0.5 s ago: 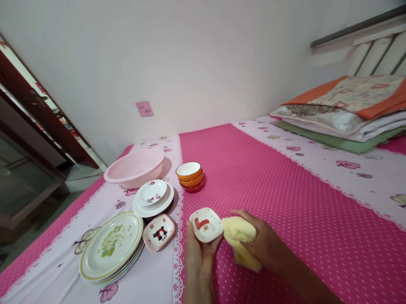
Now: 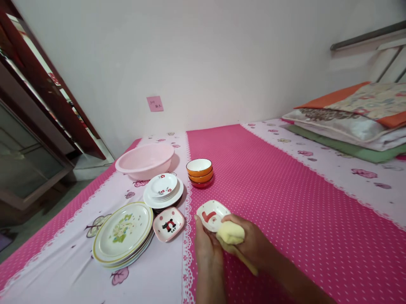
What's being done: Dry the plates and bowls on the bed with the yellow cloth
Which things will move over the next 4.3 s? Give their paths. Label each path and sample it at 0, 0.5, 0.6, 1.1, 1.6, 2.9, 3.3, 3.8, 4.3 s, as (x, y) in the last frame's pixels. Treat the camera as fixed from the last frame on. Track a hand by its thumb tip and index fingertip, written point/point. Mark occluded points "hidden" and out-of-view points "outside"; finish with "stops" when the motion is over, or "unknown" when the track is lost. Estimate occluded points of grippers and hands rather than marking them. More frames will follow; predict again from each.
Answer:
yellow cloth: (233, 237) (213, 219) (212, 219) (252, 243) (235, 243) (261, 228) (246, 231) (267, 236) (282, 210)
small square dish with red figure: (213, 215) (196, 199) stops
small pink square dish with black cat: (169, 224) (169, 224) (169, 224) (169, 224) (169, 224) (235, 216) (239, 215) (247, 220) (232, 216)
left hand: (198, 216)/(207, 211) (193, 221)/(196, 217) (192, 222)/(196, 217) (187, 222)/(190, 220) (174, 229)/(171, 222) (219, 211)/(225, 198) (229, 215)/(228, 199) (247, 227)/(229, 200) (214, 212)/(217, 201)
right hand: (226, 241)/(220, 229) (206, 214)/(200, 207) (207, 213)/(200, 202) (252, 218)/(244, 223) (237, 222)/(233, 221) (261, 234)/(261, 213) (245, 235)/(239, 215) (258, 219)/(249, 214) (291, 205)/(287, 195)

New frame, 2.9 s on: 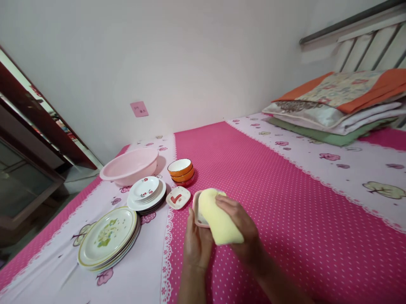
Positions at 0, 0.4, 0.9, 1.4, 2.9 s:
yellow cloth: (218, 216) (212, 221) (229, 223) (245, 199) (241, 200)
small pink square dish with black cat: (206, 209) (206, 208) (212, 211) (202, 210) (208, 219)
left hand: (192, 207)/(199, 195) (198, 209)/(199, 195) (210, 218)/(201, 196) (187, 208)/(192, 197) (191, 206)/(204, 201)
right hand: (219, 222)/(217, 204) (211, 225)/(206, 208) (220, 209)/(218, 206) (249, 194)/(250, 185) (234, 206)/(237, 189)

